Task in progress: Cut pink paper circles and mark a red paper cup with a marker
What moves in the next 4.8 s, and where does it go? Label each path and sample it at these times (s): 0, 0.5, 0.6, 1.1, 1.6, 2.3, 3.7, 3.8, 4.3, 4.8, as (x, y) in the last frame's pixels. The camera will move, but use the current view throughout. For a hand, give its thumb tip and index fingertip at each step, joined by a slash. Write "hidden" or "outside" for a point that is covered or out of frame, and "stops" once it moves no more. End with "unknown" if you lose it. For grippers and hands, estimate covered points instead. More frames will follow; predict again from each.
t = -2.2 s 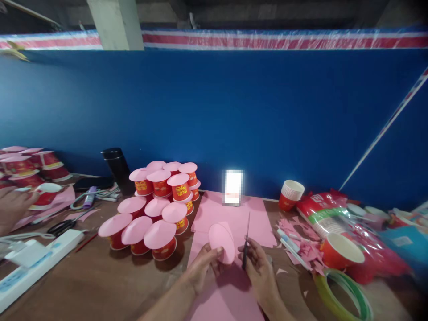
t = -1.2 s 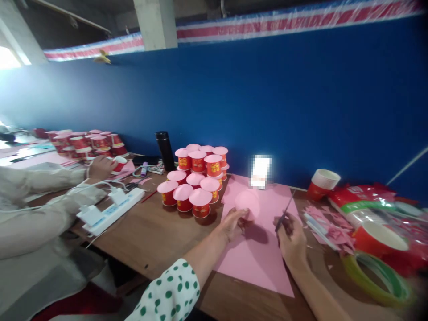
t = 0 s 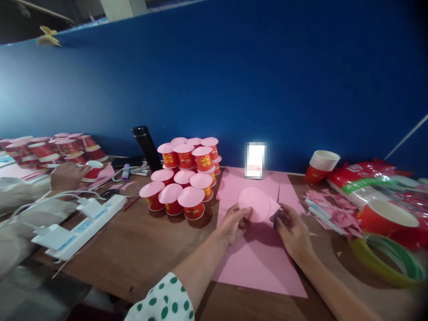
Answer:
pink paper circles: (256, 204) (255, 207) (255, 208) (256, 222) (257, 223) (255, 218) (259, 211) (258, 211) (261, 212) (252, 205)
left hand: (252, 209)/(249, 211) (252, 205)/(247, 208) (252, 205)/(246, 202) (256, 209)/(254, 213) (261, 212)/(258, 213) (259, 210)/(254, 208) (259, 210)/(252, 210) (257, 209)/(251, 209) (267, 219)/(261, 212) (256, 207)/(252, 207)
right hand: (274, 217)/(276, 205) (274, 215)/(275, 204) (274, 214)/(275, 204) (275, 213)/(272, 206) (267, 221)/(270, 207) (266, 223)/(268, 208) (273, 215)/(272, 204) (272, 216)/(273, 203) (271, 218)/(275, 204) (269, 218)/(268, 208)

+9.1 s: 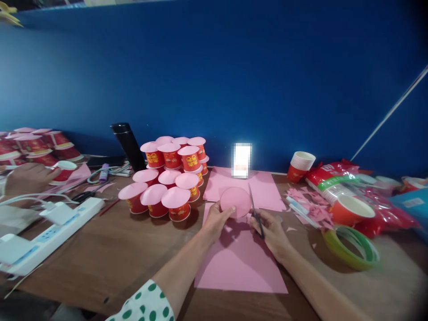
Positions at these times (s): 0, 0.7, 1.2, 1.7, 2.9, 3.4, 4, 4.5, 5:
right hand: (248, 219)/(247, 212) (247, 221)/(246, 212) (247, 220)/(246, 213) (252, 217)/(250, 206) (253, 216)/(255, 198) (255, 216)/(256, 201) (255, 216)/(261, 220) (255, 216)/(259, 215) (257, 215)/(261, 211)

